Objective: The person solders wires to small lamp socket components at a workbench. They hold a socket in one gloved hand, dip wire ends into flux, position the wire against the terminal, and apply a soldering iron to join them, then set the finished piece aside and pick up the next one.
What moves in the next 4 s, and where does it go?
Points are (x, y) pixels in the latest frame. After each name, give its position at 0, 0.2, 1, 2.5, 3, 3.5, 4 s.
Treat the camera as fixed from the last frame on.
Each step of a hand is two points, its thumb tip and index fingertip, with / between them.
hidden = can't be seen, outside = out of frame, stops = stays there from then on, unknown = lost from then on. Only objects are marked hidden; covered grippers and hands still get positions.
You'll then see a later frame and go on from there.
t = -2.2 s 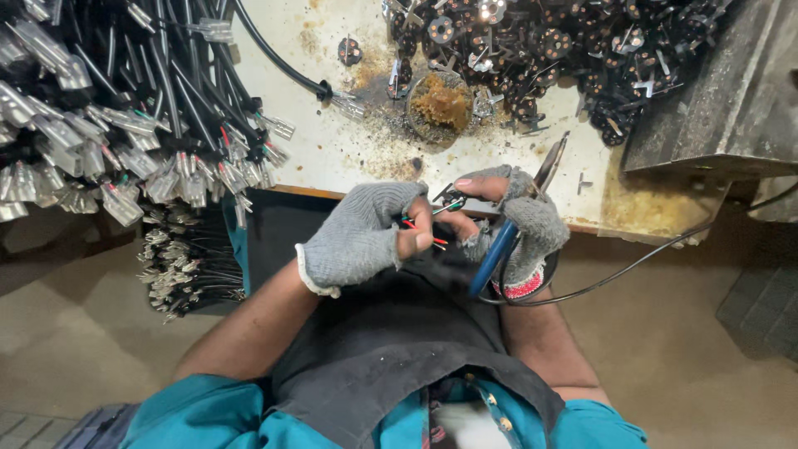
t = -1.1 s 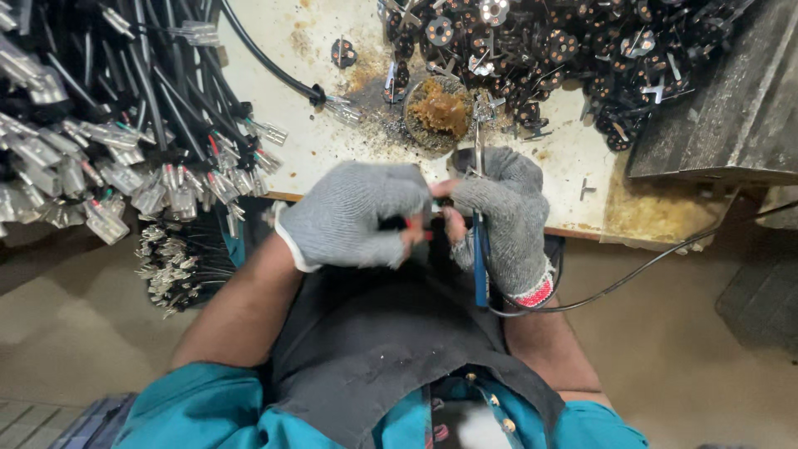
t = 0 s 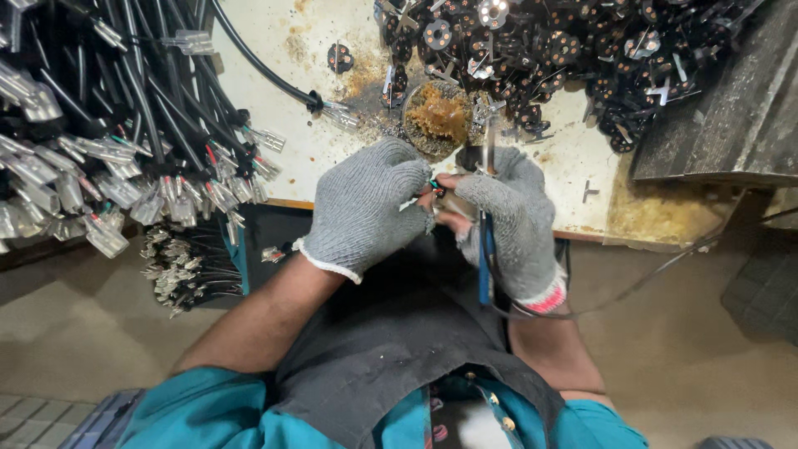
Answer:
blue-handled soldering iron: (486, 218) (497, 250) (488, 267) (488, 268) (606, 204) (594, 179) (518, 221)
round black lamp socket: hidden hidden hidden hidden hidden (536, 126) (458, 179)
right hand: (439, 219)/(450, 181) (449, 256)/(473, 201) (460, 251)/(462, 231) (460, 257)/(464, 237) (562, 176)/(605, 152) (532, 140)/(573, 138) (464, 194)/(490, 184)

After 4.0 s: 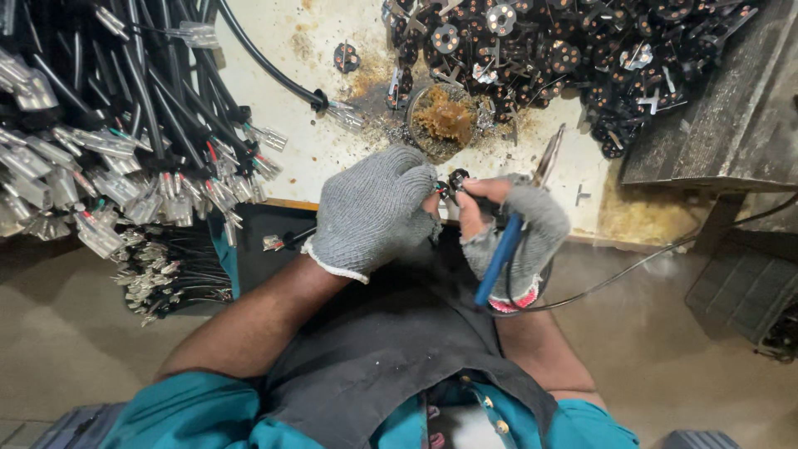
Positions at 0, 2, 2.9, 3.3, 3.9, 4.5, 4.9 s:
blue-handled soldering iron: (517, 222) (511, 232) (507, 222) (495, 219) (508, 240) (501, 223) (493, 209)
round black lamp socket: (459, 181) (454, 207) (407, 216) (432, 209) (431, 218) (426, 203) (432, 192)
round black lamp socket: hidden (442, 168) (478, 143) (485, 139) stops
left hand: (432, 199)/(426, 182) (587, 101)/outside (388, 225)/(411, 204) (415, 220)/(415, 204) (412, 232)/(418, 209) (420, 217)/(424, 207) (393, 209)/(406, 177)
right hand: (463, 196)/(491, 186) (454, 215)/(471, 203) (485, 177)/(485, 162) (431, 221)/(465, 198) (447, 222)/(453, 217) (470, 204)/(465, 191) (441, 191)/(468, 196)

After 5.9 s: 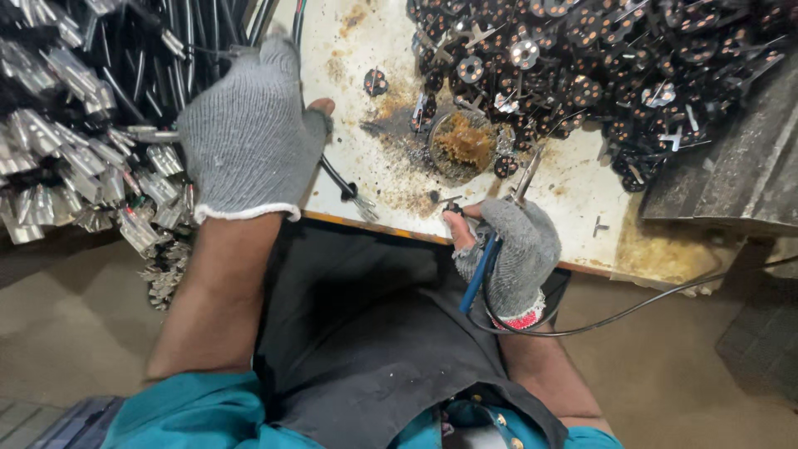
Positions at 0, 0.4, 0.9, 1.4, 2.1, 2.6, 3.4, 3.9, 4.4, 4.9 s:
blue-handled soldering iron: (497, 234) (497, 243) (541, 289) (534, 302) (535, 284) (534, 286) (533, 279) (532, 239) (511, 240) (505, 246)
black cable with coloured wires: (302, 118) (300, 127) (354, 281) (377, 288) (389, 279) (388, 272) (388, 266) (364, 187) (376, 184) (374, 225)
left hand: (332, 104)/(282, 49) (323, 120)/(306, 102) (378, 287)/(376, 264) (443, 286)/(434, 269) (443, 303)/(444, 268) (431, 286)/(432, 264) (440, 275)/(434, 258) (422, 165)/(401, 164) (434, 165)/(411, 158) (431, 214)/(420, 206)
right hand: (445, 211)/(482, 207) (449, 219)/(475, 221) (460, 271)/(467, 259) (454, 292)/(461, 286) (462, 278)/(469, 270) (468, 266)/(463, 259) (459, 267)/(465, 262) (478, 211)/(489, 213) (462, 216)/(476, 211) (448, 234)/(471, 213)

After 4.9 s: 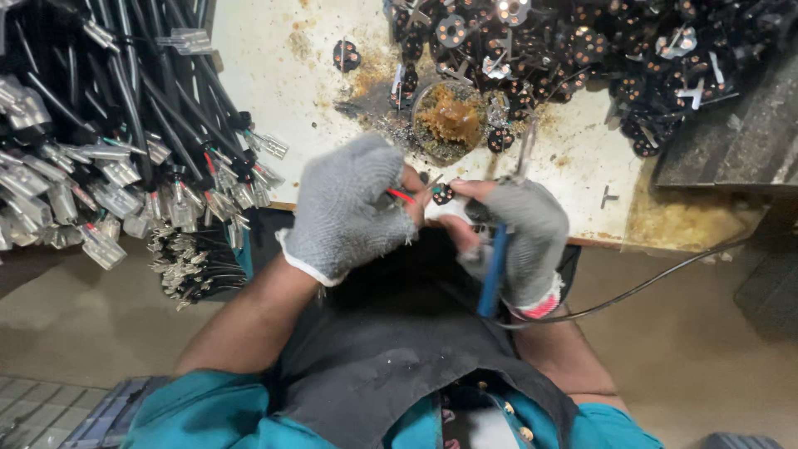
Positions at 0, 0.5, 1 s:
blue-handled soldering iron: (504, 224) (504, 267) (498, 276)
black cable with coloured wires: (362, 212) (377, 218) (380, 217)
left hand: (422, 195)/(409, 187) (429, 214)/(424, 199) (433, 220)/(422, 200)
right hand: (442, 216)/(465, 191) (472, 267)/(491, 240) (473, 261)/(474, 243)

